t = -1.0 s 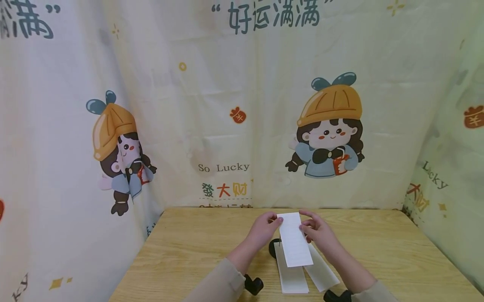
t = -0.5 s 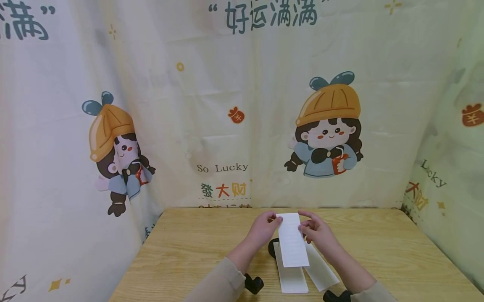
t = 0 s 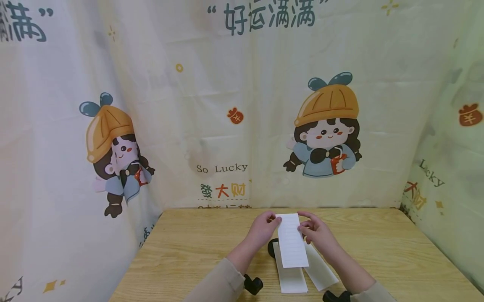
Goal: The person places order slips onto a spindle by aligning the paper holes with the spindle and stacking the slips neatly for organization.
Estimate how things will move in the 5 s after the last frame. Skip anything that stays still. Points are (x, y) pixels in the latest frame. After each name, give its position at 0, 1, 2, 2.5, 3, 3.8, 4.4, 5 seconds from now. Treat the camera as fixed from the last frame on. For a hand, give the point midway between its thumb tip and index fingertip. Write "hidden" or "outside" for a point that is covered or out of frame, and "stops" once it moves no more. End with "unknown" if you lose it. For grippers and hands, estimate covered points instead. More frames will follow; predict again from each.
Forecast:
white lined order slip: (292, 241) (291, 243) (289, 241) (289, 243) (289, 247) (289, 255) (290, 262) (291, 266)
left hand: (281, 223) (280, 225) (277, 223) (278, 223) (278, 228) (276, 238) (276, 243) (275, 249)
right hand: (300, 222) (298, 224) (298, 223) (297, 226) (296, 229) (294, 239) (294, 246) (294, 250)

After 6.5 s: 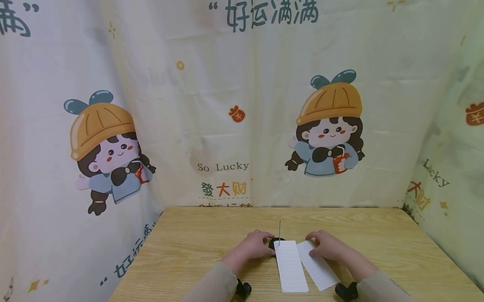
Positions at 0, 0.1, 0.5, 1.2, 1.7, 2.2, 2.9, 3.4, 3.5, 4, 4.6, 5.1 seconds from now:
white lined order slip: (318, 265) (318, 265) (318, 267) (318, 264) (316, 252) (309, 240) (293, 241) stops
left hand: (276, 249) (276, 250) (276, 249) (275, 249) (273, 241) (274, 230) (278, 220) stops
right hand: (309, 250) (309, 250) (313, 253) (316, 245) (319, 233) (317, 220) (300, 220) stops

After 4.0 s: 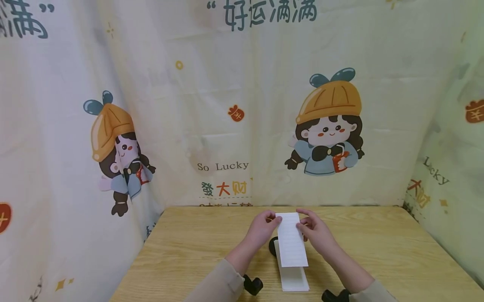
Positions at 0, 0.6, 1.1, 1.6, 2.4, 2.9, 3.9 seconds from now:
white lined order slip: (292, 239) (291, 239) (292, 238) (291, 239) (292, 244) (290, 250) (290, 266)
left hand: (281, 222) (281, 221) (280, 220) (279, 220) (278, 227) (278, 234) (276, 250)
right hand: (298, 219) (298, 219) (298, 218) (298, 219) (297, 224) (295, 232) (294, 249)

